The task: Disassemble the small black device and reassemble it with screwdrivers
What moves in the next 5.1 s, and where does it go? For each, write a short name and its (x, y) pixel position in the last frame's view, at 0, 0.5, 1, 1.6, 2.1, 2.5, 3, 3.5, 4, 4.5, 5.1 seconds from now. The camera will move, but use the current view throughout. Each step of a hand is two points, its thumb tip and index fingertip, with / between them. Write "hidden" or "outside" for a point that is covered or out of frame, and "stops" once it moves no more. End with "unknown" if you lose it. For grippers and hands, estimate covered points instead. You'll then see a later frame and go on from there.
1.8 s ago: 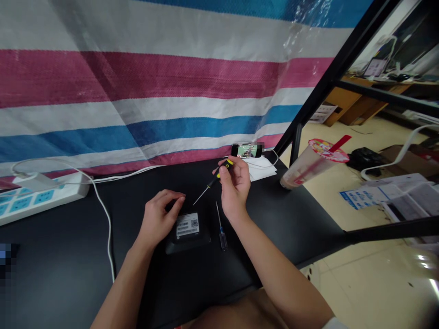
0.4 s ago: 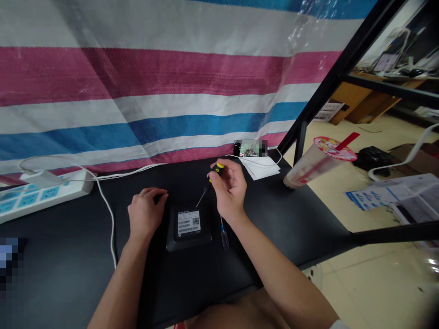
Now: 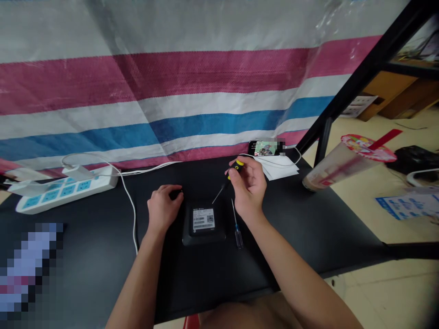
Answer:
yellow and black screwdriver: (228, 178) (230, 177) (231, 177) (230, 178) (228, 194) (215, 199) (223, 197) (223, 199) (220, 202) (219, 206) (217, 214)
left hand: (181, 193)/(181, 189) (182, 191)/(181, 192) (183, 192)/(182, 191) (183, 194)/(181, 186) (202, 207)/(211, 204) (202, 207)/(209, 202) (205, 210)/(215, 200) (208, 211)/(210, 196) (207, 210)/(209, 196) (209, 208)/(208, 199) (209, 207)/(207, 203)
right hand: (232, 170)/(238, 161) (231, 171)/(237, 161) (233, 170)/(238, 160) (236, 168)/(243, 159) (226, 186)/(229, 174) (215, 198)/(220, 185) (226, 187)/(230, 178) (222, 190)/(226, 182) (219, 199)/(220, 188) (210, 210)/(213, 206) (213, 224)/(220, 214)

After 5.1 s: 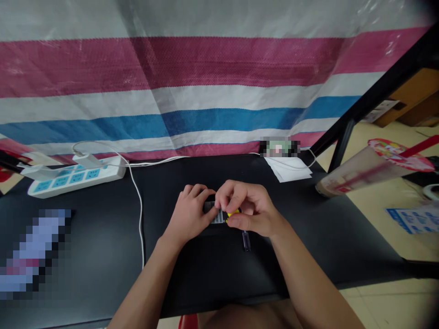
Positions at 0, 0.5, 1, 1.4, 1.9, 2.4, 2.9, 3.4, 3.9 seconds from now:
yellow and black screwdriver: (231, 215) (239, 218) (235, 220) (242, 219) (238, 222) (243, 221) (238, 222) (231, 218) (237, 212)
right hand: (227, 225)/(235, 215) (238, 234)/(239, 217) (242, 214)/(234, 210) (251, 227)/(246, 216) (248, 228)/(242, 224) (255, 223)/(246, 221) (246, 220)/(240, 223) (240, 218)/(234, 212) (242, 207)/(233, 212)

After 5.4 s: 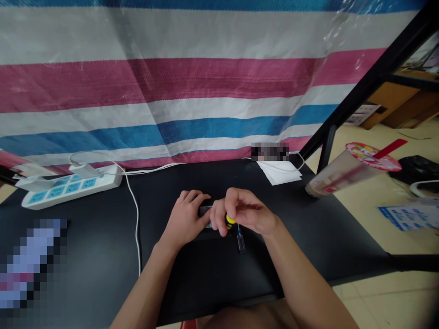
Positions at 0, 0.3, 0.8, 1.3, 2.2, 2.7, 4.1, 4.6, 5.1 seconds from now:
yellow and black screwdriver: (229, 221) (228, 221) (226, 224) (228, 221) (223, 221) (227, 221) (229, 225) (230, 209) (223, 218)
right hand: (236, 218)/(232, 218) (227, 242)/(231, 226) (234, 226)/(232, 226) (234, 232)/(224, 226) (227, 226)/(214, 222) (226, 235)/(220, 228) (235, 240)/(221, 237) (231, 222)/(226, 206) (225, 231)/(214, 218)

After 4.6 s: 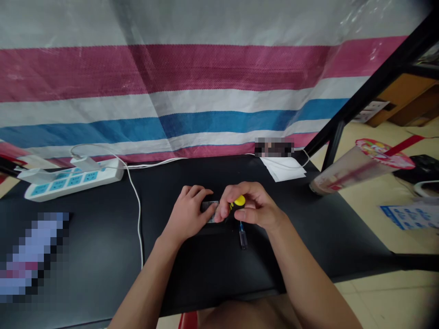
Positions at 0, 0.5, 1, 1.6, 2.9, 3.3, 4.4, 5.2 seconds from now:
yellow and black screwdriver: (235, 205) (227, 213) (236, 210) hidden (236, 212) (243, 214) hidden (236, 205)
right hand: (236, 218)/(231, 201) (229, 227)/(218, 213) (232, 223)/(231, 215) (238, 211)/(227, 214) (238, 215)/(229, 213) (247, 219)/(229, 218) (239, 218)/(231, 220) (233, 213)/(232, 196)

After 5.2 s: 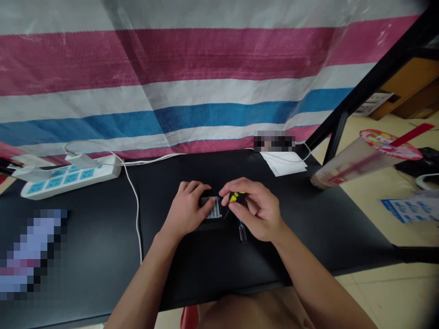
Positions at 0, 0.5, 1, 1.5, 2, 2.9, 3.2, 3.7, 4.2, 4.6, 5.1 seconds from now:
yellow and black screwdriver: (233, 200) (246, 187) (243, 179) (246, 175) stops
tiny silver screw: hidden (222, 214) (214, 197) (200, 190) (186, 184) stops
left hand: (213, 199)/(212, 191) (211, 196)/(211, 189) (217, 200)/(214, 200) (206, 191)/(209, 188) (169, 174)/(171, 167) (170, 184)/(171, 183) (173, 185)/(174, 183) (181, 186)/(182, 184) (181, 186)/(181, 184) (180, 188)/(179, 185) (180, 188)/(179, 187)
right hand: (231, 208)/(229, 190) (251, 184)/(259, 166) (254, 169)/(265, 158) (261, 164)/(271, 155) (255, 165)/(263, 155) stops

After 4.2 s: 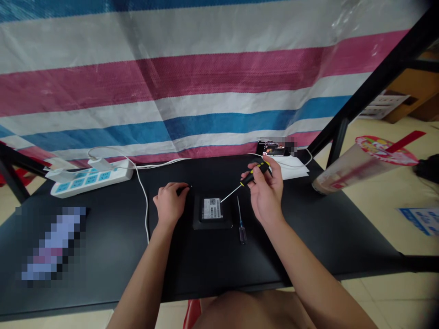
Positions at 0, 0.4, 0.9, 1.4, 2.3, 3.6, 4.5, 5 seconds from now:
left hand: (186, 188)/(187, 186) (186, 190)/(184, 188) (186, 190)/(185, 189) (186, 189)/(185, 189) (187, 188)/(186, 189) (186, 189)/(185, 190) (210, 200)/(212, 199) (210, 199)/(212, 199)

